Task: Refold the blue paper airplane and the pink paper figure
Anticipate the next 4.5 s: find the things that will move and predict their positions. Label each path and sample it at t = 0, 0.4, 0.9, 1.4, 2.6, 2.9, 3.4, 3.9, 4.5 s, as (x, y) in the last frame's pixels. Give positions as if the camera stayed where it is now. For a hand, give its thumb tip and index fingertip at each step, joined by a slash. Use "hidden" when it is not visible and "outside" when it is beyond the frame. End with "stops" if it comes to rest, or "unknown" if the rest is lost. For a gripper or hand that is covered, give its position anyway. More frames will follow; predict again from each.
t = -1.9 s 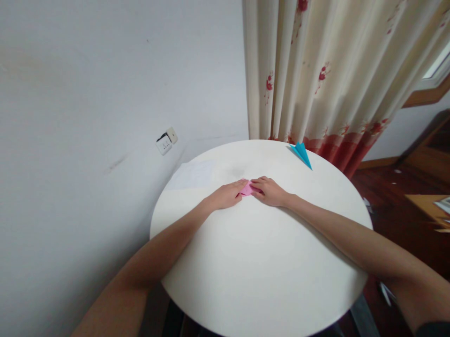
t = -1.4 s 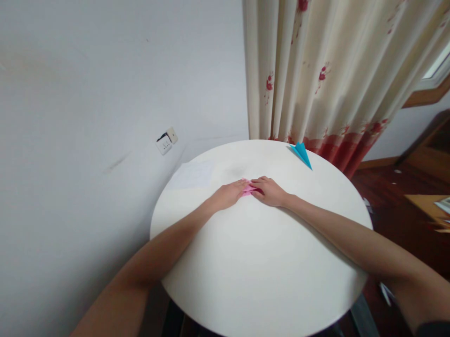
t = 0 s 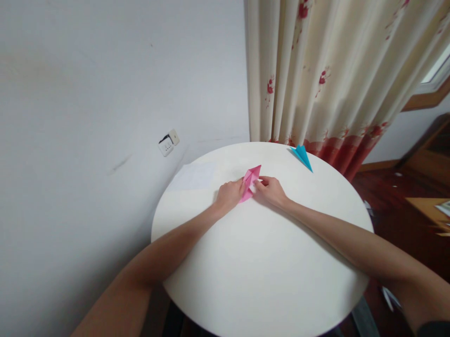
pink folded paper figure: (250, 182) (253, 182) (253, 186) (249, 187) (249, 188) (248, 188) (254, 193) (251, 194) (249, 194)
left hand: (245, 183)/(243, 184) (248, 184)/(248, 185) (249, 185)/(253, 174) (241, 184)/(246, 186) (247, 187)/(240, 170) (246, 186)/(239, 169) (251, 195)/(256, 186) (247, 195)/(251, 185) (249, 199)/(251, 185)
right hand: (255, 181)/(254, 182) (252, 190)/(251, 188) (254, 189)/(248, 186) (258, 187)/(253, 189) (263, 183)/(253, 174) (258, 182)/(256, 171) (260, 188)/(259, 178) (255, 193)/(254, 193) (251, 197)/(247, 185)

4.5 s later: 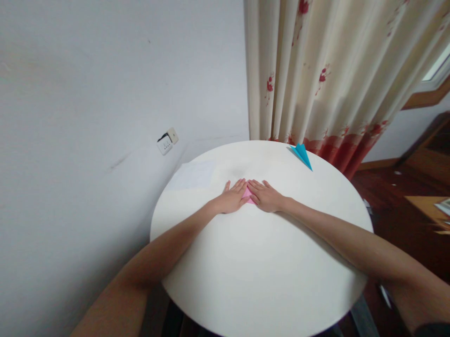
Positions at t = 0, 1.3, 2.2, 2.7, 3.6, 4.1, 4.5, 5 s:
left hand: (248, 197)/(250, 184) (246, 197)/(249, 184) (244, 201)/(246, 201) (243, 196)/(246, 198) (245, 189)/(249, 187) (244, 191)/(248, 181) (243, 193)/(246, 182) (247, 194)/(251, 184)
right hand: (250, 196)/(246, 184) (253, 193)/(248, 183) (250, 203)/(247, 195) (251, 197)/(247, 194) (252, 193)/(246, 192) (246, 200)/(240, 194) (245, 201)/(240, 195) (252, 192)/(252, 180)

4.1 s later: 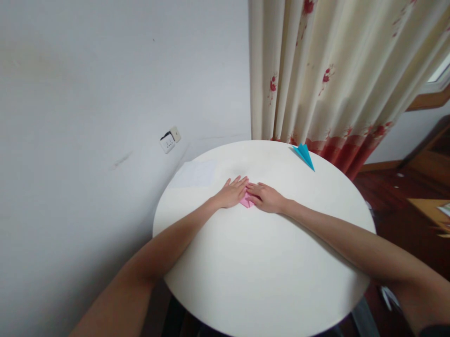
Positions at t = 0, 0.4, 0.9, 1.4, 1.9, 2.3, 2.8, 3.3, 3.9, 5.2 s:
pink folded paper figure: (247, 196) (246, 195) (251, 196) (251, 196) (250, 197) (250, 196) (248, 195) (250, 194) (250, 185) (251, 184)
right hand: (248, 199)/(242, 192) (247, 200)/(242, 194) (254, 191)/(254, 179) (271, 185)/(272, 170) (251, 195)/(247, 183) unknown

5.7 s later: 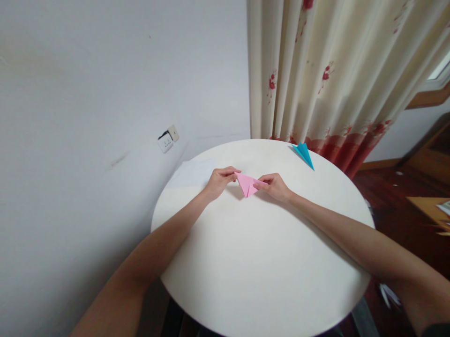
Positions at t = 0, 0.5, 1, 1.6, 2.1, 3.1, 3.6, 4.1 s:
left hand: (240, 176)/(241, 173) (239, 171)/(240, 171) (247, 173)/(247, 175) (252, 180)/(252, 182) (245, 172)/(241, 178) (253, 182)/(251, 183) (254, 188)/(252, 185) (249, 178)/(245, 182)
right hand: (254, 185)/(256, 189) (255, 182)/(256, 186) (253, 180)/(252, 176) (252, 182)/(251, 186) (251, 183)/(252, 189) (252, 183)/(254, 190) (252, 183)/(253, 188) (253, 181)/(256, 185)

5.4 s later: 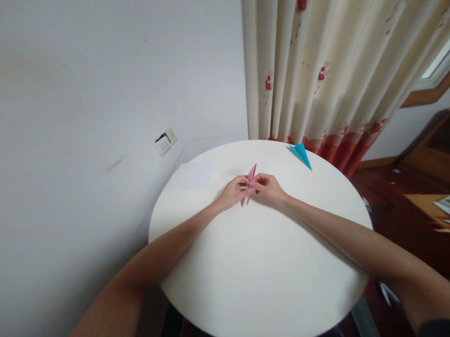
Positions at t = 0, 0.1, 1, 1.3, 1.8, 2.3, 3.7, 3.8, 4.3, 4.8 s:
left hand: (256, 190)/(250, 186) (255, 189)/(249, 186) (252, 193)/(253, 179) (250, 187)/(255, 174) (249, 187)/(255, 175) (242, 184)/(248, 176) (243, 179)/(238, 168) (241, 178)/(239, 172) (243, 178)/(237, 172) (245, 179)/(243, 173)
right hand: (250, 184)/(253, 186) (250, 183)/(253, 186) (248, 188)/(247, 188) (250, 187)/(248, 187) (252, 189)/(252, 191) (257, 186)/(254, 182) (253, 184)/(249, 181) (254, 183)/(249, 181) (257, 180)/(252, 177) (257, 180)/(252, 177)

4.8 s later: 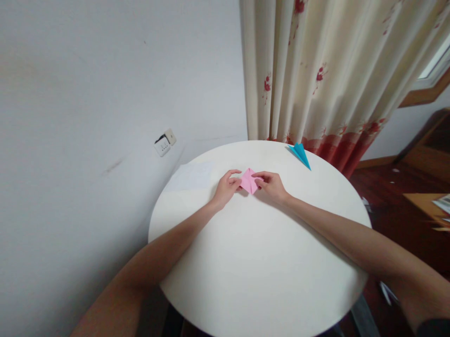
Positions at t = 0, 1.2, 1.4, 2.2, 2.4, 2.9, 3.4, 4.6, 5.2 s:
pink folded paper figure: (249, 182) (249, 181) (248, 179) (247, 180) (247, 181) (245, 185) (245, 192) (256, 174) (250, 181)
left hand: (245, 179)/(243, 174) (244, 179)/(244, 177) (246, 181)/(243, 173) (248, 181)/(248, 185) (248, 182)/(248, 186) (247, 180)/(247, 192) (245, 178)/(245, 186) (250, 185)/(248, 193) (248, 181)/(250, 190)
right hand: (256, 181)/(252, 178) (256, 177)/(254, 177) (254, 180)/(251, 174) (249, 184)/(253, 194) (249, 185)/(253, 195) (249, 184)/(256, 194) (248, 188)/(256, 197) (259, 172)/(262, 183) (253, 179)/(256, 188)

